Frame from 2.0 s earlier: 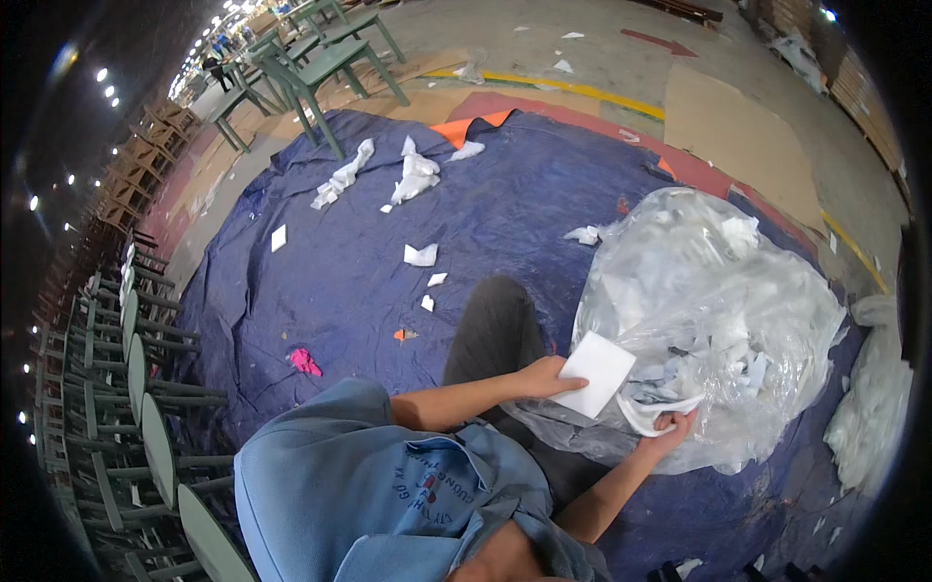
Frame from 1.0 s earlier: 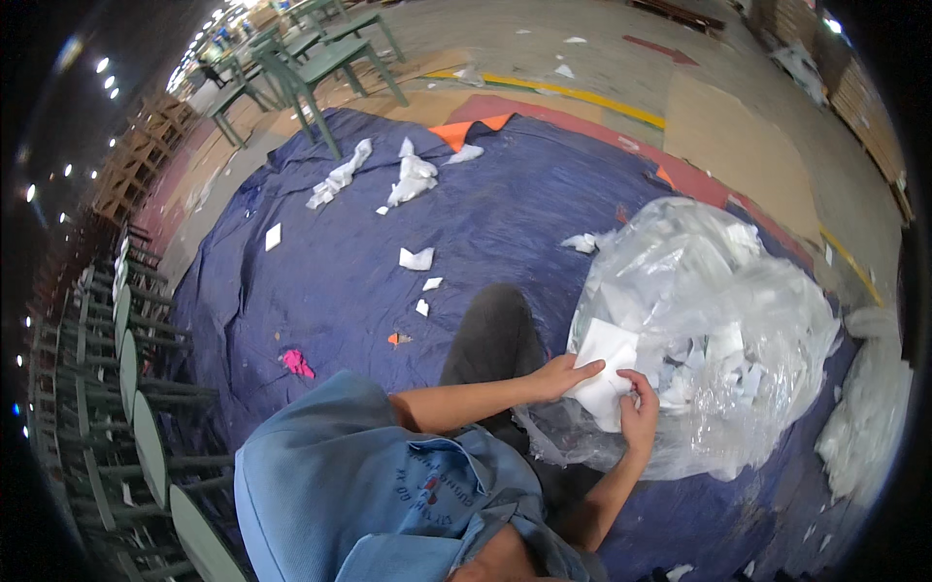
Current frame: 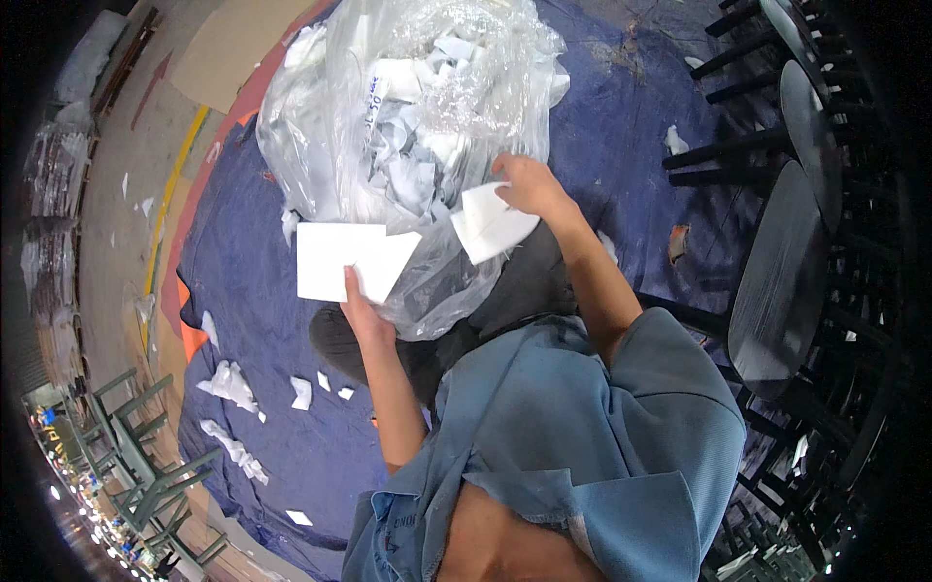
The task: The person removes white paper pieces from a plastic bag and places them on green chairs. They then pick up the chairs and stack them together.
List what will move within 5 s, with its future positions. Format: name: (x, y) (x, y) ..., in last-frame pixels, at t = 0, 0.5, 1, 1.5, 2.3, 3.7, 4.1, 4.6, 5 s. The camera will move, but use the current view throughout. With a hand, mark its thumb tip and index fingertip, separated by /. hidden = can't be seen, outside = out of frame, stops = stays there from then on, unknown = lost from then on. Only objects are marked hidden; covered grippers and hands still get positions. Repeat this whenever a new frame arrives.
stack of white foam sheets: (351, 262) (358, 260) (368, 268) (352, 274) (326, 344) (334, 341) stops
triangular white foam piece: (492, 223) (449, 237) (449, 237) (474, 233) hidden hidden hidden hidden hidden
white foam sheet: hidden hidden hidden hidden hidden (402, 61) (392, 25) (410, 30) (424, 63)
left hand: (343, 270)/(350, 259) (364, 272)/(356, 262) (347, 278)/(360, 267) (346, 280)/(348, 276) (317, 340)/(318, 340) stops
right hand: (499, 192)/(499, 171) (447, 149)/(454, 139) (432, 180)/(442, 155) (485, 237)/(485, 218) (435, 120)/(428, 106) (412, 41)/(413, 34) outside (429, 6)/outside (450, 73)/(452, 54)

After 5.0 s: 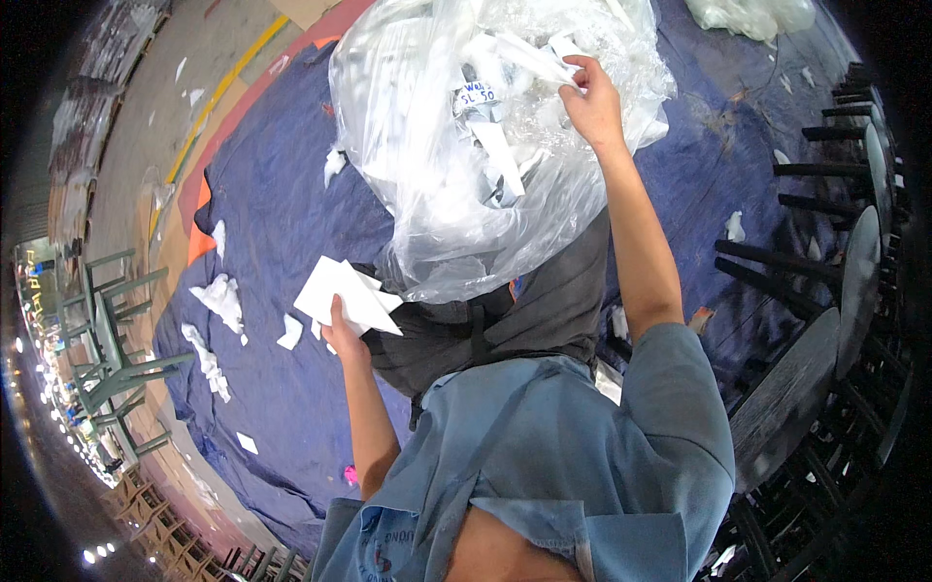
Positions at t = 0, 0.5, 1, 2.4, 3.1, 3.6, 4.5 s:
stack of white foam sheets: (345, 297) (351, 290) (424, 263) (324, 277) (337, 284) stops
white foam sheet: (536, 61) (597, 46) (598, 52) hidden hidden hidden hidden
left hand: (335, 297)/(333, 295) (331, 295)/(341, 282) (388, 261)/(420, 236) (320, 279)/(320, 275) (338, 285)/(332, 290) stops
right hand: (559, 82)/(568, 64) (586, 68)/(608, 86) (625, 64)/(613, 62) (528, 100)/(531, 84) (430, 114)/(433, 107) (457, 115)/(458, 115) (519, 72)/(539, 52)

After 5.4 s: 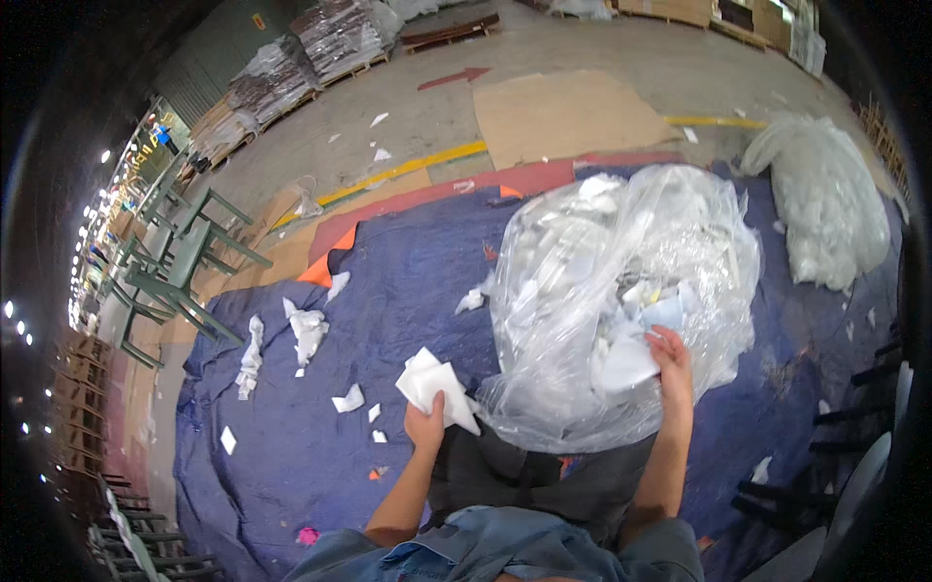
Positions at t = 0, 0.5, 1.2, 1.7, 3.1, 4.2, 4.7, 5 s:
stack of white foam sheets: (435, 388) (464, 381) (459, 390) (443, 368) (444, 350) (438, 377) stops
white foam piece: (629, 364) (573, 370) hidden hidden hidden hidden hidden hidden
left hand: (440, 394)/(425, 392) (468, 389)/(465, 382) (470, 390)/(457, 379) (459, 373)/(436, 370) (451, 352)/(446, 342) (420, 376)/(442, 373) (432, 383)/(459, 380) (425, 379)/(457, 376)
right hand: (653, 349)/(654, 329) (600, 378)/(605, 343) (556, 379)/(554, 356) (610, 293)/(617, 272) (664, 352)/(669, 330) (631, 306)/(630, 288) (579, 263)/(588, 232) (562, 298)/(573, 263)

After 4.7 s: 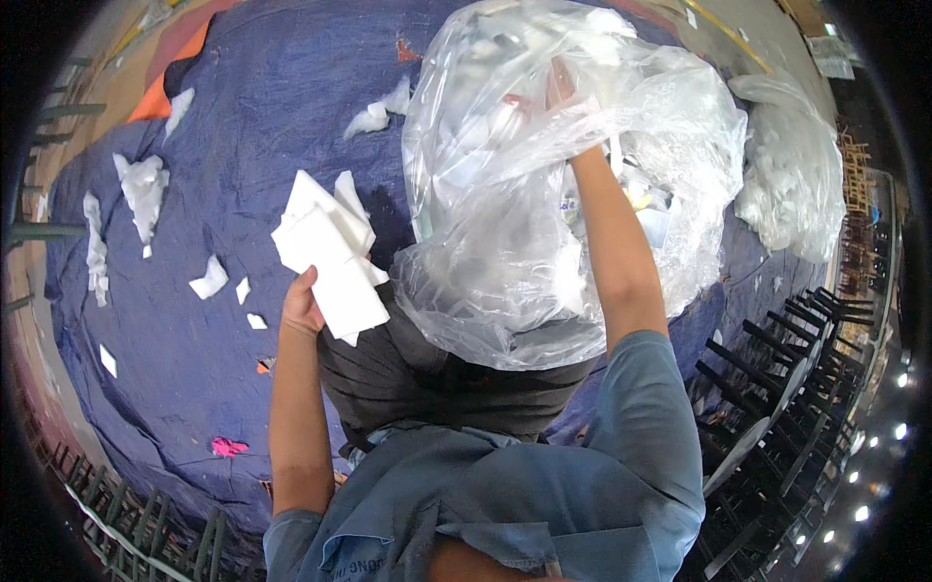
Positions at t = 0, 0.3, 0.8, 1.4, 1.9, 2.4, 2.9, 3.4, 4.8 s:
stack of white foam sheets: (329, 255) (324, 256) (322, 235) (319, 236) (323, 235) (326, 232) (365, 230) (548, 293) (610, 198)
rectangular white foam sheet: hidden hidden (620, 209) (632, 245) (629, 243) (653, 220) (700, 252) (689, 250) hidden
left hand: (310, 268)/(345, 246) (301, 268)/(343, 243) (300, 241)/(332, 226) (305, 243)/(324, 221) (310, 242)/(326, 221) (313, 239)/(328, 218) (357, 239)/(353, 209) (506, 301)/(583, 237) (622, 236)/(601, 166)
right hand: (534, 96)/(562, 63) (497, 133)/(525, 92) (609, 209)/(639, 197) (629, 251)/(646, 247) (614, 245)/(642, 226) (689, 236)/(679, 228) (730, 280)/(718, 262) (729, 297)/(718, 270) (680, 369)/(701, 370)

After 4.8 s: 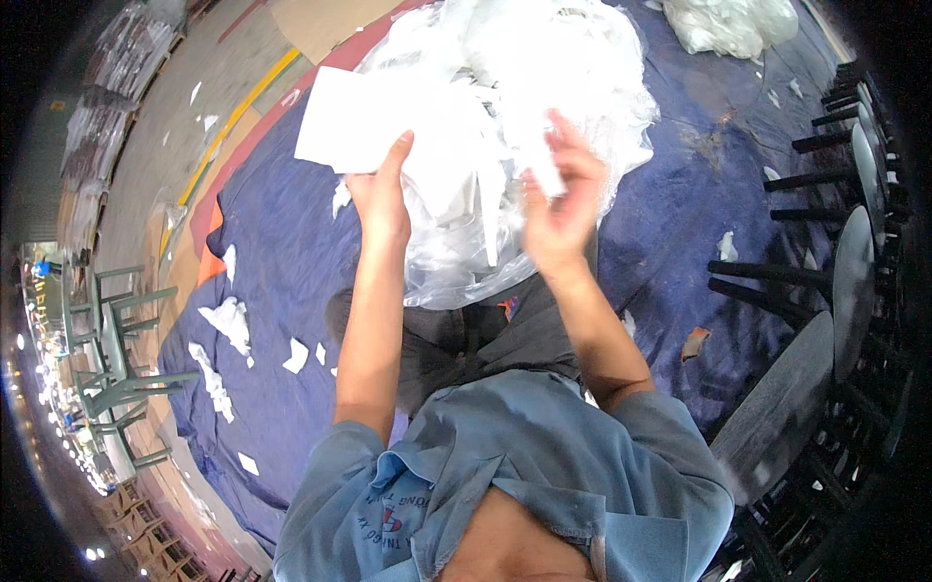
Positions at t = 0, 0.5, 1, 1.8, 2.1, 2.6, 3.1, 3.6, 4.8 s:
stack of white foam sheets: (386, 128) (374, 255) (346, 293) (354, 257) (357, 271) (346, 293) (345, 290) (373, 273) (456, 297)
tapered white foam piece: hidden hidden hidden hidden hidden (534, 123) (560, 177) (423, 280) hidden
left hand: (404, 137)/(376, 119) (368, 273)/(366, 256) (329, 307)/(343, 288) (348, 288)/(355, 267) (371, 292)/(360, 274) (333, 317)/(338, 293) (337, 305)/(335, 288) (408, 296)/(389, 274) (454, 341)/(448, 280)
right hand: (525, 171)/(550, 154) (405, 333)/(391, 268) (531, 133)/(557, 121) (388, 318)/(383, 292) (399, 278)/(397, 250) (524, 123)/(555, 92) (573, 195)/(580, 167) (410, 298)/(409, 278) (466, 232)/(460, 222)

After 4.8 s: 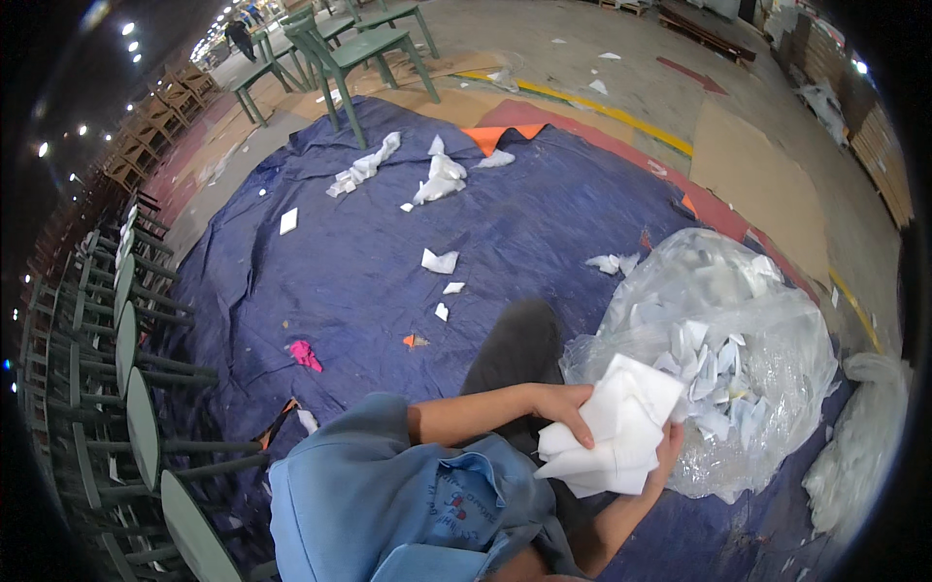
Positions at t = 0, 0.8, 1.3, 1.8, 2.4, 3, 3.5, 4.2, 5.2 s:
stack of white foam sheets: (612, 426) (533, 299) (526, 316) (519, 323) (523, 323) (538, 297) (558, 299) (627, 283) (402, 273)
bunch of pointed white foam pieces: hidden hidden hidden hidden hidden (754, 390) (773, 362) (731, 356) outside
left hand: (589, 446)/(624, 415) (513, 287)/(538, 294) (506, 305)/(518, 315) (491, 305)/(511, 317) (495, 308)/(518, 320) (526, 287)/(533, 292) (545, 294)/(554, 300) (618, 287)/(622, 276) (413, 300)/(404, 278)
right hand: (662, 411)/(663, 400) (765, 369)/(767, 367) (752, 280)/(764, 275) (735, 280)/(745, 277) (753, 290)/(753, 292) (741, 396)/(778, 396) (764, 377)/(795, 382) (737, 374)/(752, 356) outside

